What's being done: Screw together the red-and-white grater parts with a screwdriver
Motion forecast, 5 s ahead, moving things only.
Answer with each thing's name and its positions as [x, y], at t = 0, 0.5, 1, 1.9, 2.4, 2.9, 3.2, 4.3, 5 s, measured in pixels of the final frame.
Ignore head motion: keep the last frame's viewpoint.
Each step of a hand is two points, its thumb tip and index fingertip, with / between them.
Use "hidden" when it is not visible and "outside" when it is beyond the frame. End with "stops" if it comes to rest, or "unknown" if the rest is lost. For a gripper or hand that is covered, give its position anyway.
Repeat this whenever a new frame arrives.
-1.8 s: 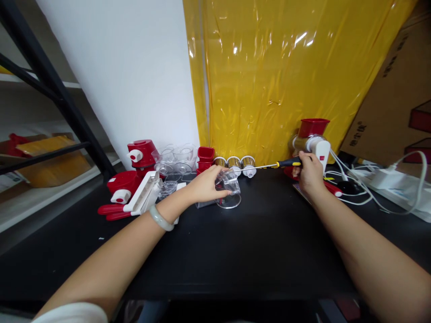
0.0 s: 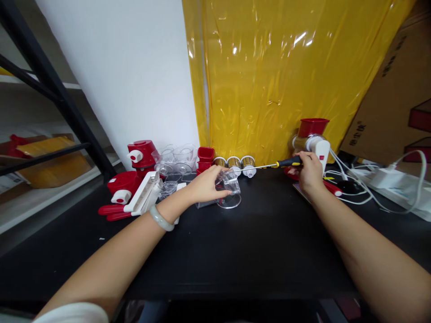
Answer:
right hand: [299, 152]/[299, 155] [311, 149]/[297, 158] [300, 153]/[299, 156] [302, 157]/[299, 156] [299, 149]/[300, 157] [301, 155]/[300, 157] [300, 153]/[299, 157] stops

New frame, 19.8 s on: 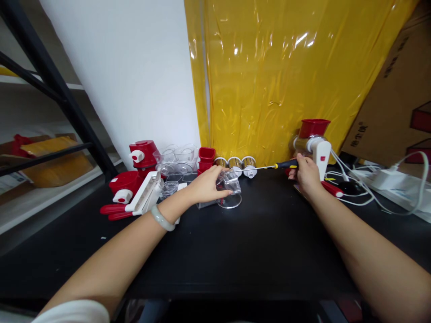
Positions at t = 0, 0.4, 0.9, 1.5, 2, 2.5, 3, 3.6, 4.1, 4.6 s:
right hand: [296, 153]/[294, 160] [300, 158]/[292, 158] [298, 153]/[295, 156] [303, 154]/[295, 152] [301, 147]/[300, 159] [300, 151]/[297, 157] [302, 149]/[297, 160] [304, 149]/[298, 159] [305, 155]/[299, 156] [303, 150]/[301, 157]

